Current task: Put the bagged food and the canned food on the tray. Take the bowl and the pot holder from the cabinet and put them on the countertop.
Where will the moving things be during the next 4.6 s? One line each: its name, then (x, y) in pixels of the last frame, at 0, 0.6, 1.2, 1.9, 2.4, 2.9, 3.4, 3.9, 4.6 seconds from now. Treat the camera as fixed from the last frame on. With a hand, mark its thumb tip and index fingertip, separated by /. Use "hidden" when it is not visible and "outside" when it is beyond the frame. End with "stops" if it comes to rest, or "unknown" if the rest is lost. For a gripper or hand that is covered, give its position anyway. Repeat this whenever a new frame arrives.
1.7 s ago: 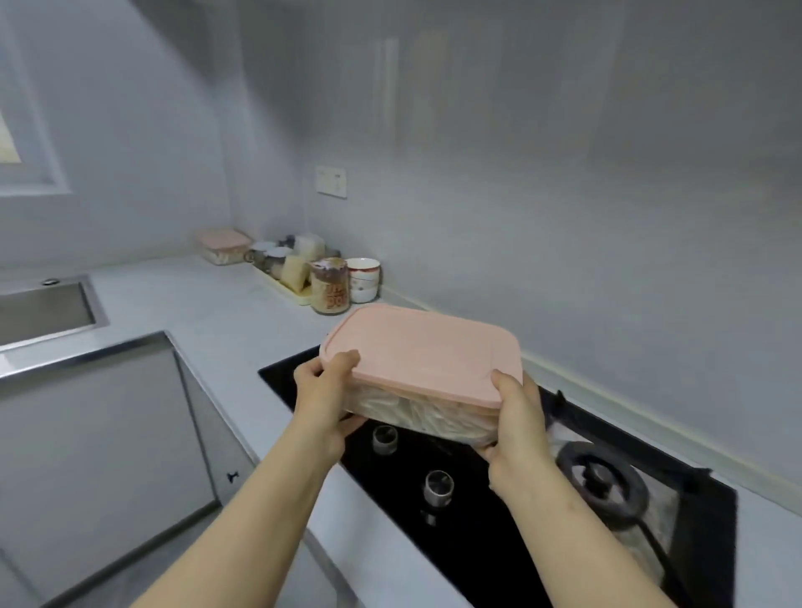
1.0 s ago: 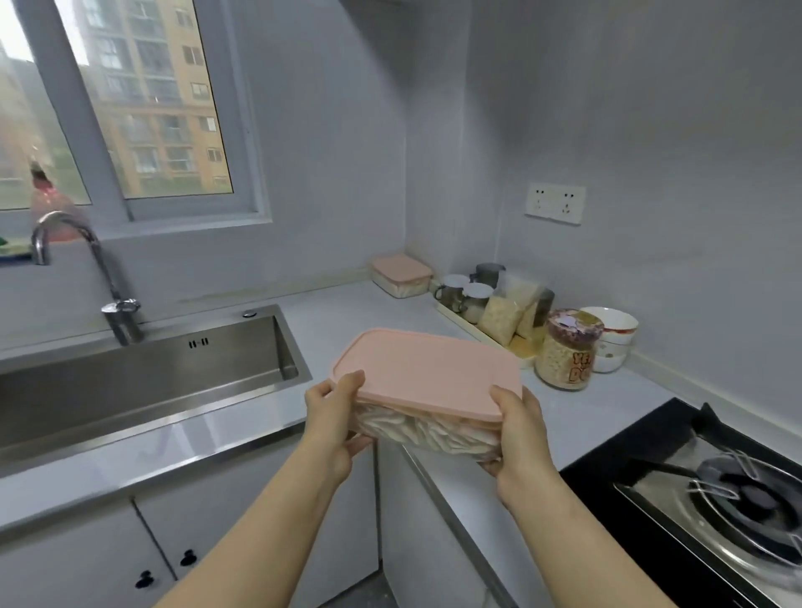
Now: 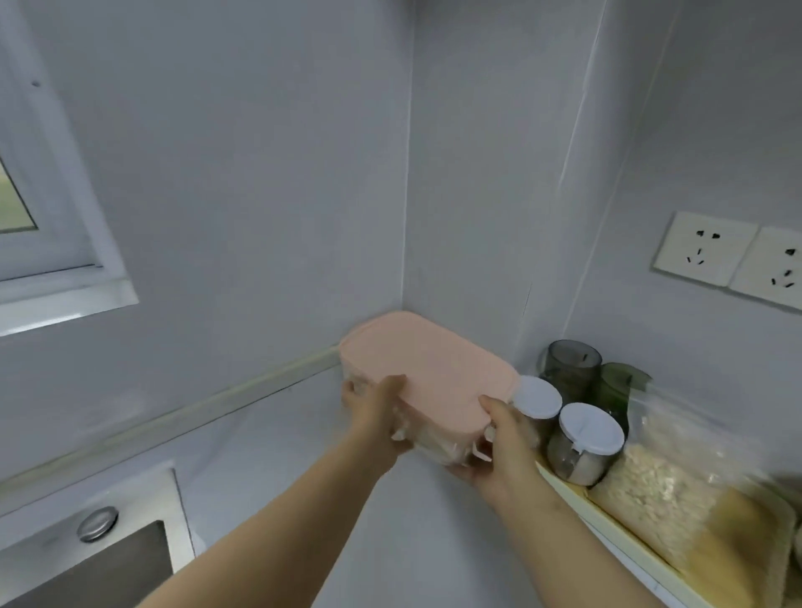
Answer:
clear food container with pink lid: (426, 380) (411, 329) (409, 325) (413, 325) (413, 325) (413, 325) hidden hidden hidden
left hand: (404, 378)/(372, 374) (385, 320)/(360, 323) (403, 329)/(392, 339) (459, 373)/(445, 371) outside unknown
right hand: (474, 402)/(483, 399) (438, 336)/(446, 343) (441, 336)/(436, 344) (484, 406)/(481, 413) outside unknown

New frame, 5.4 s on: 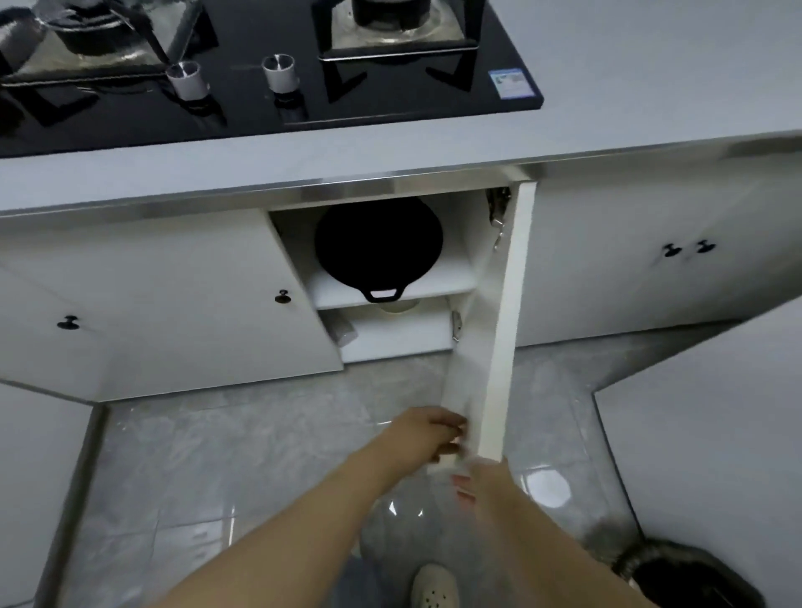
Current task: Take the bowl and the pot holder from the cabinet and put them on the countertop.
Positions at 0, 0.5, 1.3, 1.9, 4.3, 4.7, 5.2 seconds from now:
white cabinet door with black knob: (491, 332) (529, 328) (554, 337) stops
white cabinet door with black knob: (188, 301) (188, 301) (180, 299) (149, 330) (12, 432) stops
white bowl with metal spoon: hidden (263, 244) (263, 244) (263, 244) (274, 257) (242, 302) (146, 338)
left hand: (452, 432)/(468, 425) (598, 468)/(594, 438) (311, 260)/(324, 248) (260, 353)/(272, 351) (215, 304)/(211, 303) (195, 307)/(199, 308) (38, 357)/(40, 353)
right hand: (464, 457)/(457, 450) (586, 467)/(583, 471) (382, 306)/(374, 306) (334, 336)/(324, 342) (262, 278)/(268, 273) (244, 325)/(245, 312) (136, 329)/(150, 335)

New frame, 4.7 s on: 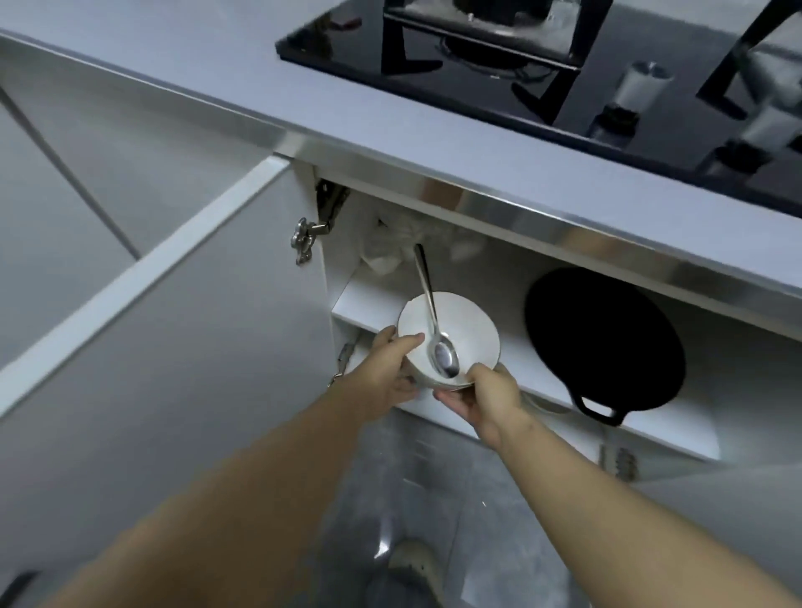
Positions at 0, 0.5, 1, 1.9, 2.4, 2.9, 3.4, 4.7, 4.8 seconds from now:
white bowl with metal spoon: (447, 340) (479, 428) hidden hidden outside outside outside outside outside
left hand: (427, 335)/(412, 329) (397, 405)/(399, 396) unknown
right hand: (464, 382)/(460, 360) (529, 419)/(497, 415) unknown

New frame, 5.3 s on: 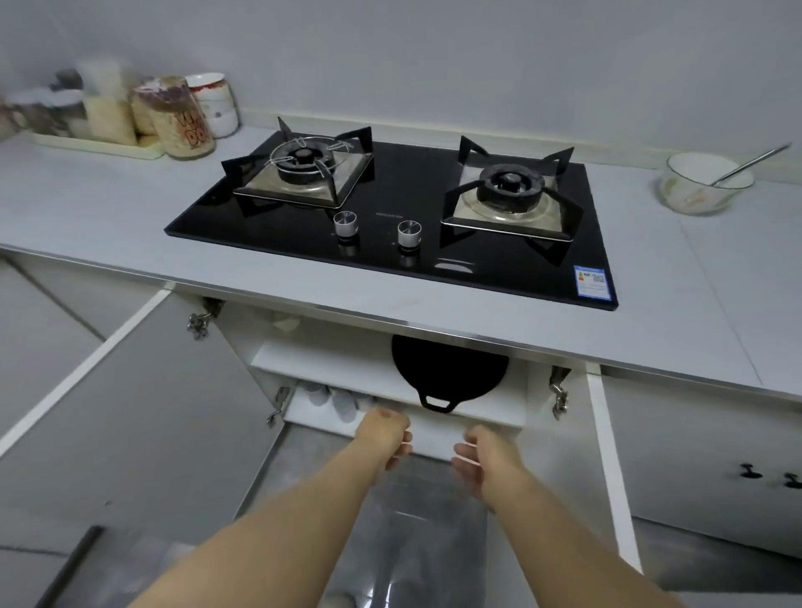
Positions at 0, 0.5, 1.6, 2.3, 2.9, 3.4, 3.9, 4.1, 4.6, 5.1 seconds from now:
round black griddle pan with two handles: (449, 366) (449, 366) (406, 387) (243, 458) (232, 404) (266, 314) (477, 256) (604, 231) outside outside
left hand: (403, 418)/(410, 421) (403, 414)/(409, 415) (372, 423)/(371, 414) (159, 492)/(162, 498) (40, 436)/(33, 435) (141, 338)/(153, 318) (410, 282)/(423, 286) (561, 239)/(553, 225) (784, 280)/(785, 264) outside
right hand: (466, 440)/(459, 438) (455, 434)/(449, 434) (439, 408)/(428, 423) (320, 498)/(308, 517) (305, 447)/(305, 446) (269, 384)/(262, 392) (559, 324)/(557, 301) (711, 284)/(697, 263) outside outside

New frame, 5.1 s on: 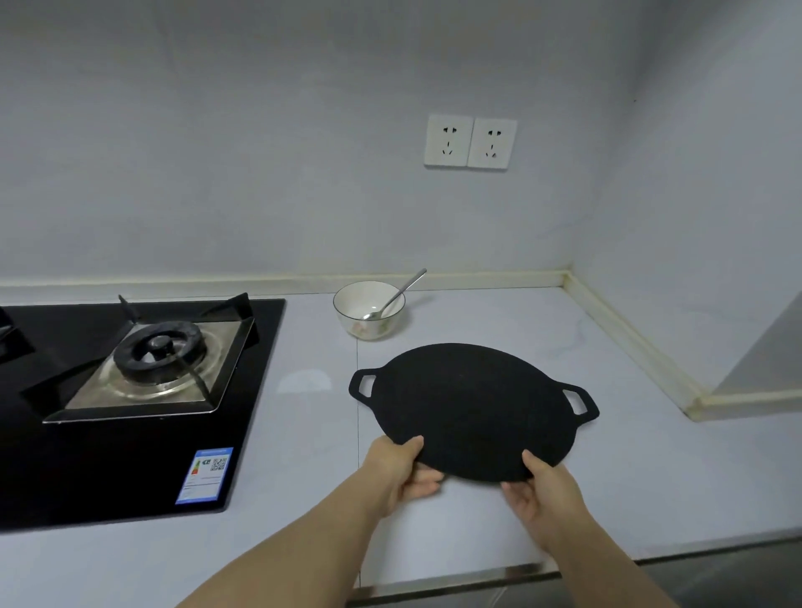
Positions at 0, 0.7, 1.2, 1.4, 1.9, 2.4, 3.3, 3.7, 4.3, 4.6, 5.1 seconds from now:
round black griddle pan with two handles: (474, 410) (409, 419) (387, 429) (391, 415) stops
left hand: (420, 438)/(423, 442) (337, 480)/(350, 484) (285, 482)/(275, 506) (223, 516)/(227, 535) outside outside outside outside outside outside outside
right hand: (519, 454)/(520, 446) (424, 503)/(423, 485) (409, 522)/(401, 534) (328, 552)/(318, 557) outside outside outside outside outside outside outside

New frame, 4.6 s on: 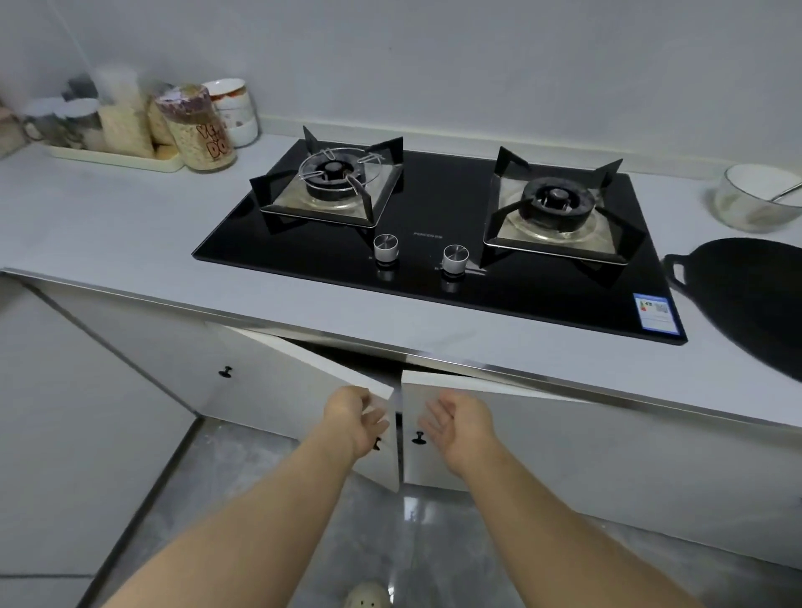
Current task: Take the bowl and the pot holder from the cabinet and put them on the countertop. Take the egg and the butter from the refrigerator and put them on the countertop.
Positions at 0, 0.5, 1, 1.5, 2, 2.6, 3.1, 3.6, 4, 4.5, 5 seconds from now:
white cabinet door with black knob: (501, 439) (505, 409) (507, 429) (507, 429) hidden hidden hidden hidden hidden hidden hidden
white cabinet door with black knob: (313, 399) (311, 377) (299, 381) (299, 381) hidden hidden hidden hidden hidden hidden hidden
left hand: (369, 398)/(379, 394) (392, 368)/(394, 360) (406, 366)/(415, 369) (517, 235)/(527, 245) outside outside outside unknown
right hand: (441, 400)/(434, 394) (430, 378)/(431, 367) (437, 370)/(427, 371) (579, 273)/(570, 273) outside unknown

